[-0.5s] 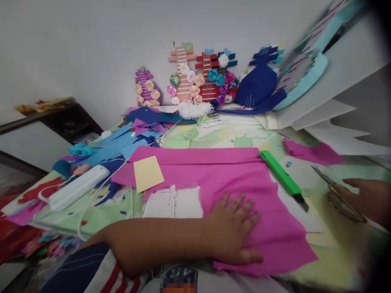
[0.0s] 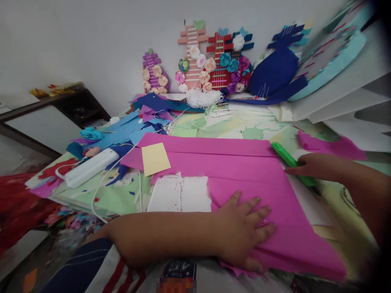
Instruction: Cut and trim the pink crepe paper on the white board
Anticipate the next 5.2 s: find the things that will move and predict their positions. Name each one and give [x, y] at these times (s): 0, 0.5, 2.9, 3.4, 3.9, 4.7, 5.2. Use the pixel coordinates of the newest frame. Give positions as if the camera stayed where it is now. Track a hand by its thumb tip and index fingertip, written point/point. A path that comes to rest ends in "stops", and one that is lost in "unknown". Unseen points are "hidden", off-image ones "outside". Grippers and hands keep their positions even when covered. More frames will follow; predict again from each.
green utility knife: [294, 167] [310, 173] hidden [270, 277] [284, 199] [255, 165] [301, 153]
pale yellow card: [155, 159] [155, 159] hidden [239, 229] [238, 201] [239, 195] [264, 191]
large pink crepe paper sheet: [244, 179] [243, 174] [224, 160] [224, 160] [224, 160] [224, 160] [227, 158]
left hand: [269, 276]/[277, 228] [262, 270]/[263, 244] [158, 154]/[155, 156] [247, 268]/[256, 254] [236, 280]/[249, 282] [186, 168]/[182, 157] [194, 137]/[193, 134]
right hand: [284, 170]/[302, 174] [287, 157]/[281, 160] unknown

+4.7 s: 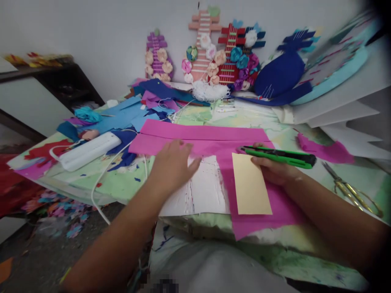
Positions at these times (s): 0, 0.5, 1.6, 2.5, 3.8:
green utility knife: [278, 156] [313, 157] [294, 160] [286, 161] [265, 167]
pale yellow card: [250, 185] [274, 184] [257, 184] [250, 189] [241, 186]
scratched white board: [199, 190] [189, 187] [193, 178] [192, 182] [189, 181]
left hand: [200, 156]/[194, 146] [201, 128]/[200, 126] [229, 222]/[225, 217] [221, 232]/[225, 219] [224, 241]/[226, 224]
right hand: [253, 156]/[254, 146] [279, 157]/[283, 148] [261, 162]/[265, 149] [251, 164]/[258, 149] [245, 167]/[252, 152]

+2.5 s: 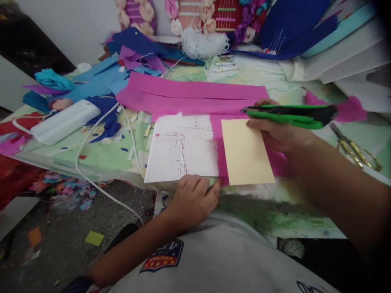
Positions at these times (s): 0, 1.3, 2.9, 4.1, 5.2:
green utility knife: [291, 115] [265, 128] hidden [236, 158] [233, 159]
pale yellow card: [246, 152] [237, 151] hidden [228, 154] [226, 154]
right hand: [250, 124]/[258, 105] [243, 130]/[251, 111] unknown

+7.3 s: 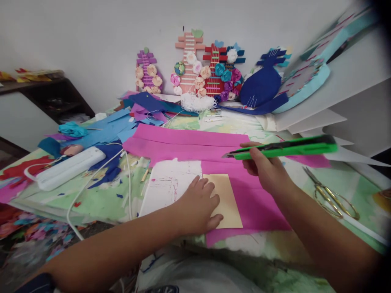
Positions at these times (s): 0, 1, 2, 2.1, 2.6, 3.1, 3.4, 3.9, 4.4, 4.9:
green utility knife: [282, 149] [238, 157] [235, 157] [234, 157] [237, 156] [236, 156] [237, 154] [233, 154] [237, 154] [240, 154]
left hand: [220, 218]/[214, 204] [221, 218]/[219, 198] [222, 218]/[217, 197] [222, 218]/[217, 195] stops
right hand: [245, 152]/[241, 148] [208, 170]/[208, 164] [207, 171]/[206, 166] [206, 172]/[206, 167] [209, 171]/[211, 163] [209, 171]/[210, 167] [210, 171]/[211, 166] [209, 172]/[209, 167] [212, 172]/[212, 167] [213, 171]/[214, 166]

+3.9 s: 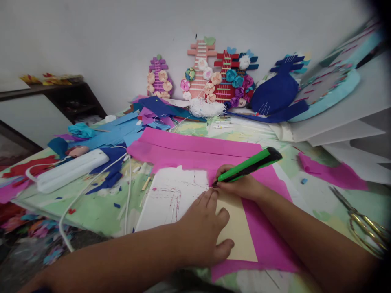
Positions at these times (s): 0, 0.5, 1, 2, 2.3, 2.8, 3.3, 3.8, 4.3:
green utility knife: [247, 167] [251, 167] [255, 167] [258, 166] [261, 165] [262, 165] [265, 165] [261, 168] [265, 163]
left hand: [232, 245]/[223, 212] [231, 244]/[223, 213] [230, 243]/[223, 213] [231, 244]/[224, 211] [232, 244]/[224, 211] [232, 244]/[224, 212] [232, 244]/[224, 213] [231, 249]/[233, 210] [225, 255]/[232, 215]
right hand: [218, 185]/[218, 179] [221, 186]/[221, 180] [223, 185]/[223, 179] [224, 185]/[222, 181] [227, 184]/[225, 179] [226, 185]/[224, 179] [229, 184]/[228, 179] [229, 185]/[228, 180] [231, 182]/[230, 177]

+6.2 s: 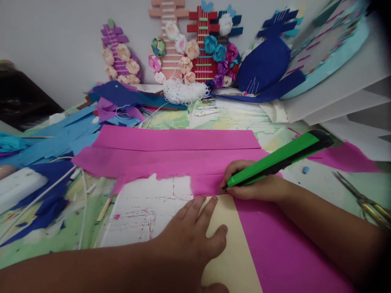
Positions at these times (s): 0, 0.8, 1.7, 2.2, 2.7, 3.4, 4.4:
green utility knife: [278, 159] [279, 158] [284, 153] [291, 148] [279, 158] [303, 175] [298, 184]
left hand: [223, 287]/[225, 231] [222, 286]/[227, 230] [220, 285]/[226, 230] [218, 265]/[225, 229] [217, 263]/[224, 230] outside/[227, 234] [234, 280]/[240, 222]
right hand: [229, 192]/[226, 184] [231, 192]/[227, 187] [238, 191]/[235, 182] [235, 183]/[235, 175] [230, 191]/[225, 186] [245, 188]/[245, 185] [241, 194]/[243, 191]

